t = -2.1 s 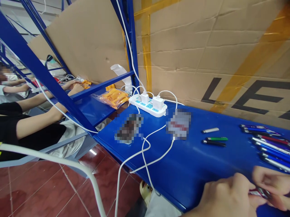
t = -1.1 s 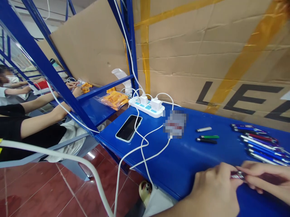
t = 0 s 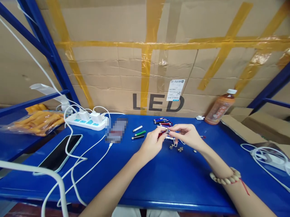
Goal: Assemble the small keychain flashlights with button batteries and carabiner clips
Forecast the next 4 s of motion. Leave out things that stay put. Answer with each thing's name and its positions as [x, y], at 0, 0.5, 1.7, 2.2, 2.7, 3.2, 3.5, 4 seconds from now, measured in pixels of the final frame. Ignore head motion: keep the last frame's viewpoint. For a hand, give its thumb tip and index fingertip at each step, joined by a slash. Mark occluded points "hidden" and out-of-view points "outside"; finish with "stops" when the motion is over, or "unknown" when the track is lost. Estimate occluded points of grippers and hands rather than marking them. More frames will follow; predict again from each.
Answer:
red flashlight body: [165, 131] [162, 135] [163, 139] hidden hidden hidden [144, 125] hidden
left hand: [166, 133]/[170, 132] [166, 135]/[169, 134] [163, 139]/[166, 142] [156, 128]/[157, 132] [172, 144]/[173, 145] [162, 134]/[159, 136] [152, 138]/[144, 127] [145, 132]/[145, 132]
right hand: [169, 134]/[169, 132] [168, 136]/[169, 136] [164, 141]/[171, 143] [169, 133]/[174, 136] [178, 140]/[179, 141] [181, 140]/[184, 141] stops

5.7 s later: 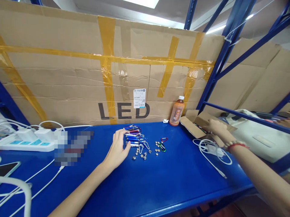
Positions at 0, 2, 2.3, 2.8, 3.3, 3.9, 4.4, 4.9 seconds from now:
bunch of small metal caps: [157, 148] [157, 148] [157, 148] [157, 148] [154, 142] hidden hidden hidden
left hand: [128, 140]/[130, 133] [128, 142]/[129, 138] [128, 143]/[130, 138] [129, 146]/[132, 140] [129, 145]/[131, 139] [134, 151]/[136, 145] [132, 151]/[134, 143] [130, 150]/[133, 143]
right hand: [199, 117]/[205, 118] [197, 114]/[198, 114] [169, 154]/[165, 146] [164, 148]/[166, 145] [152, 145]/[154, 143] [152, 142]/[154, 142] unknown

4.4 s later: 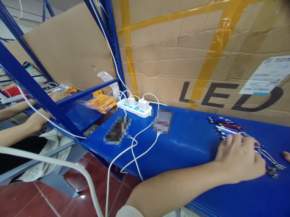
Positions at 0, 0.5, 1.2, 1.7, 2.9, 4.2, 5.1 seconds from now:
left hand: [258, 155]/[260, 145] [257, 153]/[259, 144] [234, 138]/[240, 135] [236, 139]/[243, 136] [244, 143]/[249, 141] [241, 143]/[247, 141] [242, 143]/[245, 141]

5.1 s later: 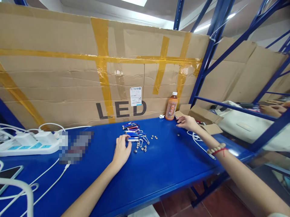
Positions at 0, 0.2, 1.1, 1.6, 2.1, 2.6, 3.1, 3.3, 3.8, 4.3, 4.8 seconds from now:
right hand: [176, 126]/[175, 122] [179, 126]/[180, 124] [184, 134]/[186, 132] [185, 135]/[185, 136] [188, 115]/[187, 115] [154, 139]/[153, 138] [154, 139]/[155, 139] [170, 123]/[171, 123] [159, 136]/[158, 129] [150, 138]/[150, 138] [152, 139]/[152, 139]

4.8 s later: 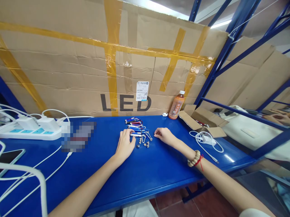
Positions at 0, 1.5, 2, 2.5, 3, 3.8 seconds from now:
bunch of button batteries: [145, 144] [145, 144] [139, 144] [146, 143] [153, 144] hidden
left hand: [132, 136]/[135, 133] [132, 136]/[135, 133] [131, 136]/[134, 133] [132, 137]/[134, 133] [142, 143]/[147, 141] [136, 136]/[137, 134]
right hand: [154, 135]/[154, 136] [195, 114]/[197, 116] [136, 154]/[138, 140] [145, 146]/[146, 146] [147, 145]/[153, 136] [148, 138]/[151, 141]

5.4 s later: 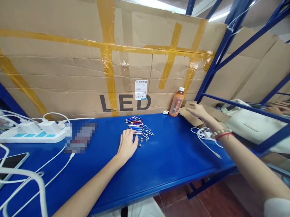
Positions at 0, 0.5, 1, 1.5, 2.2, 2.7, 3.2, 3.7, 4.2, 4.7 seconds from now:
right hand: [185, 106]/[186, 104] [135, 149]/[140, 140] [138, 141]/[139, 139] [139, 139]/[143, 141] [140, 137]/[141, 137] [139, 137]/[142, 141] [147, 119]/[152, 129] [199, 110]/[200, 110] [154, 129]/[150, 127] [175, 111]/[172, 110]

